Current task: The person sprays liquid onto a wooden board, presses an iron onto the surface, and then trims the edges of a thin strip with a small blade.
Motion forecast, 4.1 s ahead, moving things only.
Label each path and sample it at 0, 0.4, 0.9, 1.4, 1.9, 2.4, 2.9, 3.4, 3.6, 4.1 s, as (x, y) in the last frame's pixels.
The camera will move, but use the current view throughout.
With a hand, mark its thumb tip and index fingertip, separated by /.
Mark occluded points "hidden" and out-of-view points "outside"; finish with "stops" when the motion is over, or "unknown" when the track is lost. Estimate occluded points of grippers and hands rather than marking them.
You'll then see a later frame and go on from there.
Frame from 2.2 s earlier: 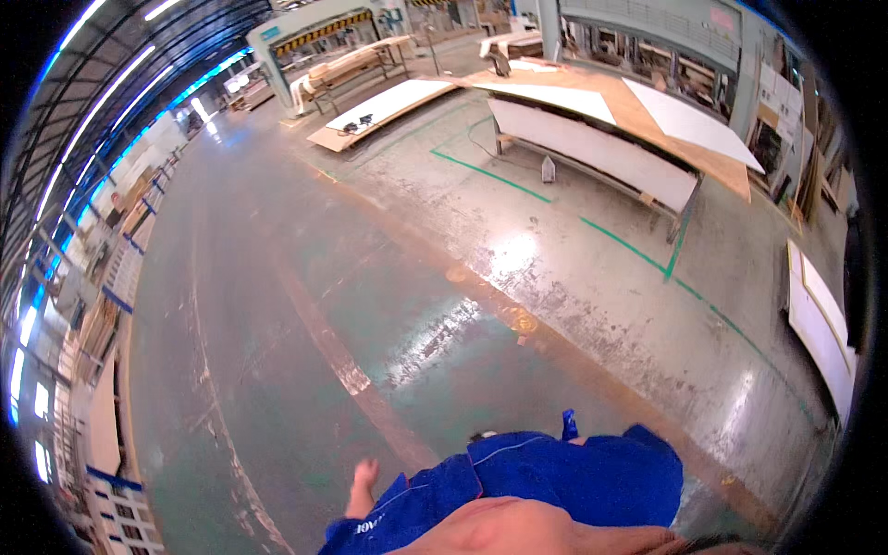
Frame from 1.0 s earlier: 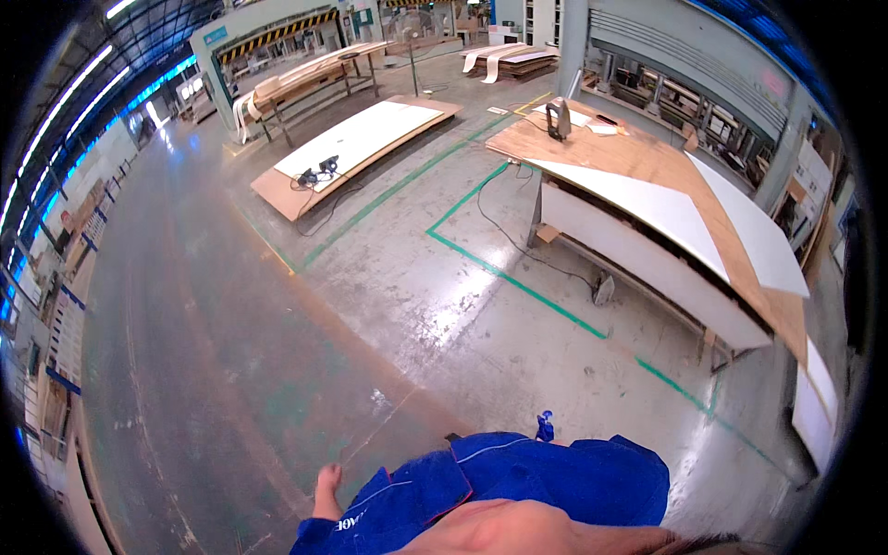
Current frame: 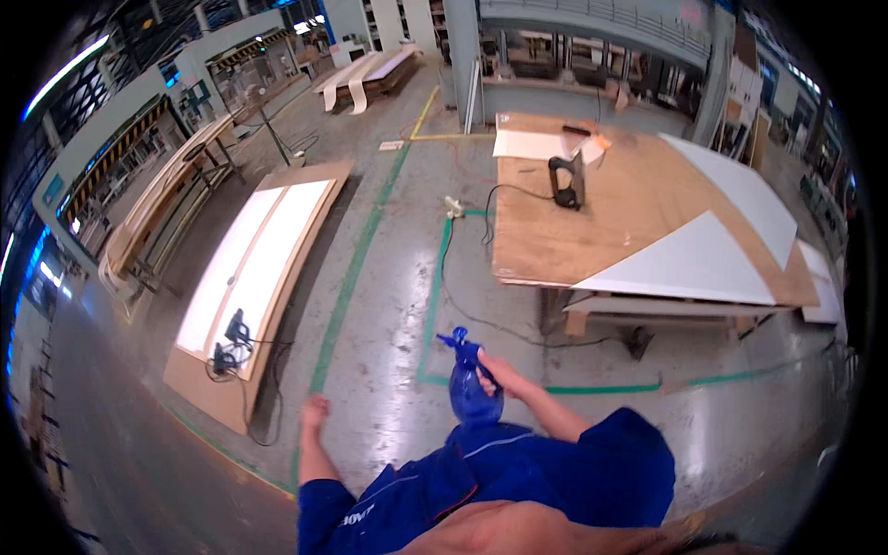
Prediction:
blue pump spray bottle: (473, 384) (427, 237) (461, 170) (478, 137) (488, 114) (472, 102) (548, 129) (586, 136) (594, 148) (585, 148)
left hand: (306, 409)/(309, 410) (328, 429)/(329, 435) (300, 209)/(300, 216) (354, 225)/(357, 223) (381, 188)/(380, 188) (447, 146)/(447, 149) (523, 147)/(533, 149) (538, 166)/(553, 160) (543, 171)/(559, 168) (535, 174)/(554, 179)
right hand: (465, 350)/(465, 376) (455, 202)/(443, 226) (504, 145)/(489, 163) (522, 137)/(506, 148) (529, 126)/(515, 134) (502, 126)/(486, 130) (557, 156)/(552, 160) (593, 164)/(587, 166) (590, 176)/(590, 181) (530, 188)/(546, 188)

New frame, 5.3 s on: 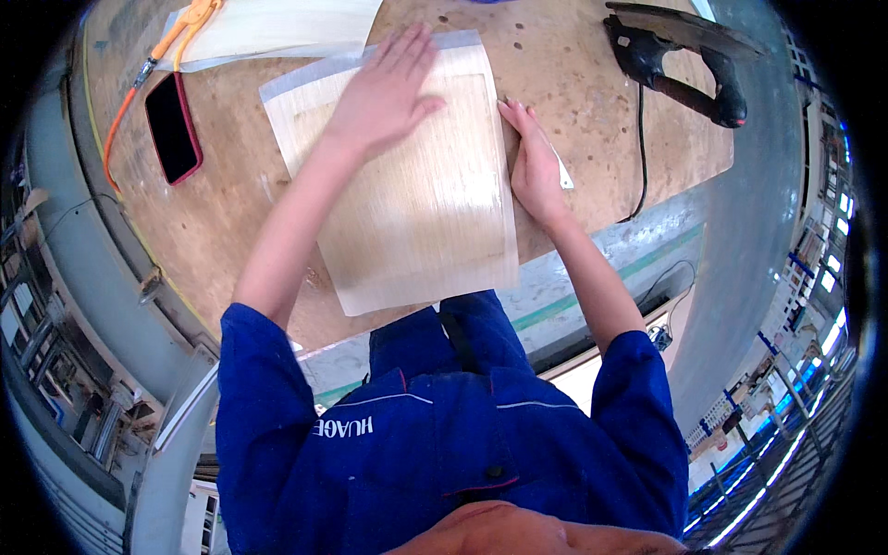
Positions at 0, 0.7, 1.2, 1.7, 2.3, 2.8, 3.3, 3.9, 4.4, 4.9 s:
left hand: (432, 94)/(432, 41) (383, 175)/(366, 116) (388, 249)/(398, 209) (448, 156)/(460, 95) (422, 200)/(430, 156) (402, 254)/(397, 216) (383, 262)/(385, 228) (392, 288)/(368, 232) (426, 320)/(418, 269) (414, 311)/(419, 271)
right hand: (522, 137)/(512, 105) (482, 168)/(475, 120) (507, 186)/(517, 152) (456, 319)/(462, 297) (550, 312)/(553, 300) (535, 307)/(528, 299) (529, 302)/(523, 297) (659, 227)/(672, 213) (704, 125)/(712, 117) (721, 83)/(722, 77)

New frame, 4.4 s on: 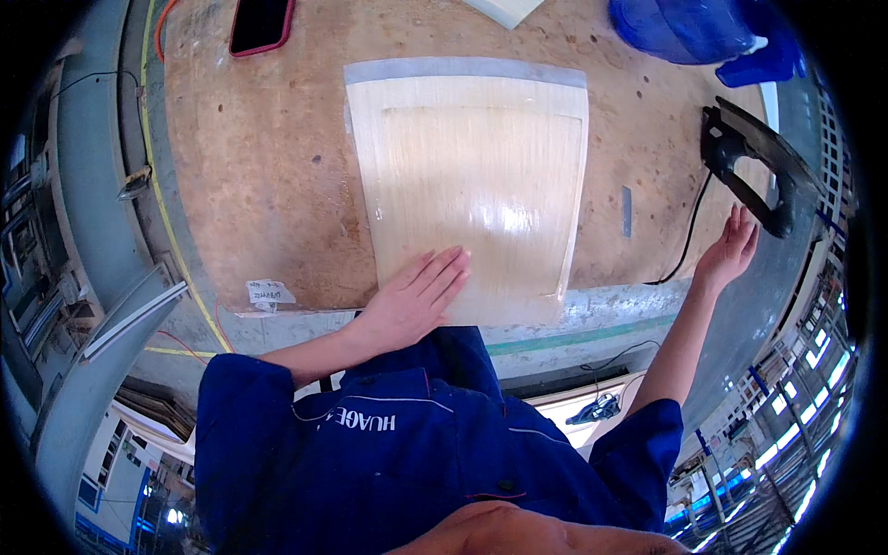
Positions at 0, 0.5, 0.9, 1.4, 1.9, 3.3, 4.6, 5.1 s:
black electric iron: (752, 161) (757, 162) (675, 340) (543, 328) (507, 333) (504, 351) (473, 339) (431, 339)
left hand: (443, 316)/(459, 259) (435, 302)/(460, 262) (372, 243)/(380, 198) (390, 254)/(392, 185) (536, 371)/(549, 327) (537, 435)/(536, 382) (555, 414)/(532, 364) (484, 415)/(474, 357)
right hand: (748, 223)/(753, 219) (774, 195)/(775, 190) (684, 323)/(720, 295) (529, 355)/(561, 318) (478, 356)/(495, 327) (466, 383)/(470, 371) (477, 363)/(486, 349) (433, 359)/(442, 343)

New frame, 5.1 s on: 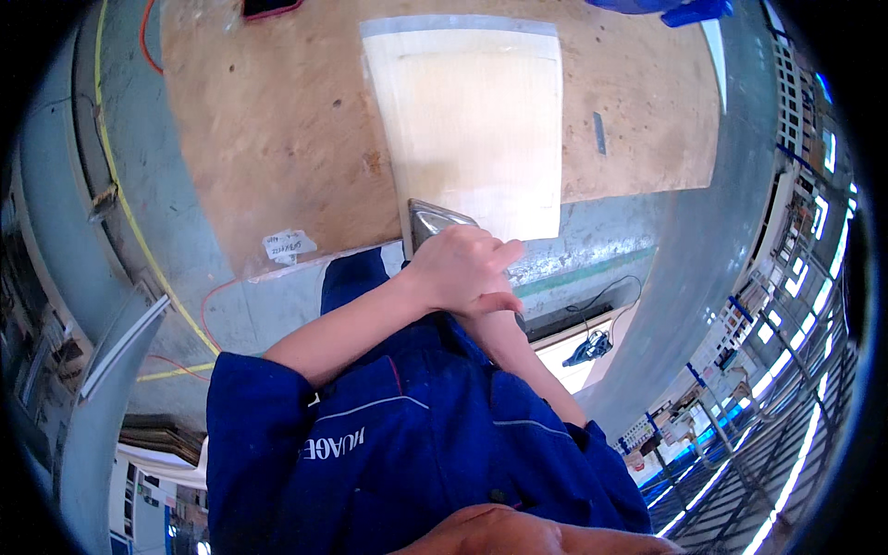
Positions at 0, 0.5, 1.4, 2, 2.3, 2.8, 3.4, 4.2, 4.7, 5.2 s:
black electric iron: (458, 255) (495, 245) (554, 252) (510, 244) (478, 245) (460, 251) (512, 229) (553, 233) (511, 234) (466, 235)
left hand: (524, 310)/(500, 264) (556, 306)/(535, 264) (624, 283)/(603, 251) (602, 280)/(569, 242) (567, 283)/(535, 245) (505, 265)/(482, 240) (565, 264)/(550, 243) (624, 248)/(601, 232) (596, 252)/(571, 229) (556, 260)/(527, 235)
right hand: (456, 283)/(461, 267) (480, 265)/(486, 250) (550, 249)/(558, 234) (512, 256)/(520, 239) (479, 260)/(485, 241) (435, 264)/(437, 246) (498, 243)/(503, 229) (545, 232)/(559, 210) (507, 246)/(516, 222) (464, 254)/(472, 231)

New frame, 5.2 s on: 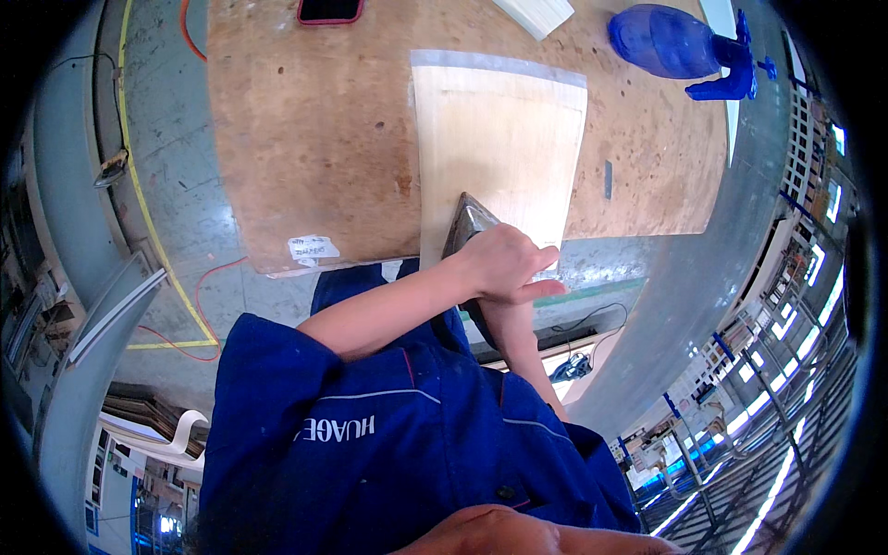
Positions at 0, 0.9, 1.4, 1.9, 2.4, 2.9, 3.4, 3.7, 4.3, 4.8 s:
black electric iron: (479, 259) (501, 245) (545, 243) (573, 246) (537, 243) (486, 246) (464, 241) (465, 233) (522, 230) (556, 225)
left hand: (555, 292)/(533, 266) (546, 288)/(549, 271) (581, 278)/(587, 264) (615, 265)/(626, 255) (597, 264)/(599, 245) (559, 269)/(554, 240) (527, 268)/(525, 234) (514, 272)/(497, 240) (561, 262)/(541, 244) (594, 261)/(581, 245)
right hand: (474, 275)/(484, 255) (486, 266)/(491, 248) (527, 258)/(535, 241) (561, 249)/(570, 233) unknown

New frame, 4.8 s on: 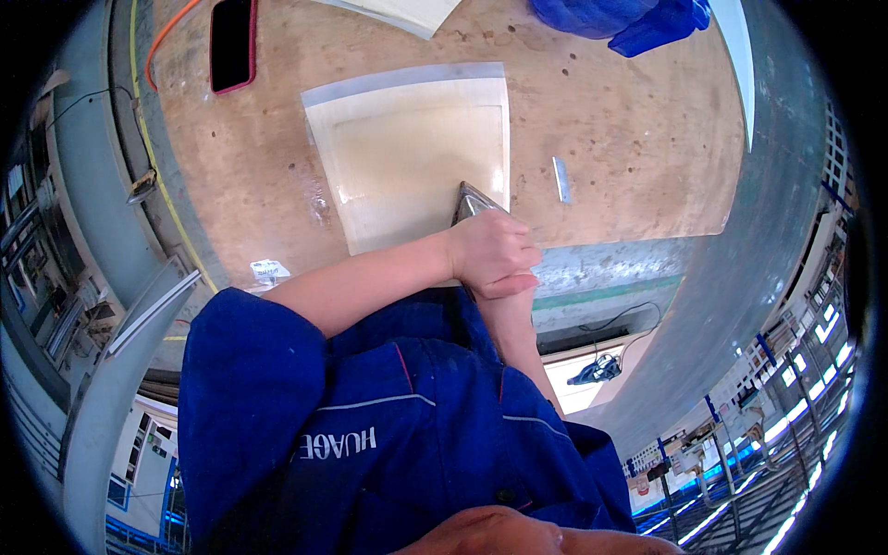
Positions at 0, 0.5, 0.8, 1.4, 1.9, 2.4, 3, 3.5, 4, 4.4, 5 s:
black electric iron: (487, 243) (495, 259) (477, 257) (389, 261) (393, 249) (450, 239) (499, 239) (464, 247) (398, 253) (373, 243) (433, 224)
left hand: (525, 284)/(511, 266) (575, 273)/(550, 258) (552, 268)/(525, 255) (445, 263)/(426, 255) (406, 256)/(399, 247) (472, 252)/(457, 243) (555, 247)/(536, 238) (534, 237)/(500, 229) (455, 242)/(432, 233) (397, 229)/(387, 224) (475, 221)/(460, 217)
right hand: (477, 262)/(484, 250) (504, 252)/(516, 234) (477, 263)/(489, 242) (391, 263)/(401, 237) (378, 260)/(392, 240) (425, 248)/(437, 234) (492, 238)/(508, 219) (459, 230)/(472, 207) (400, 241)/(406, 211) (363, 241)/(376, 215) (432, 225)/(443, 206)

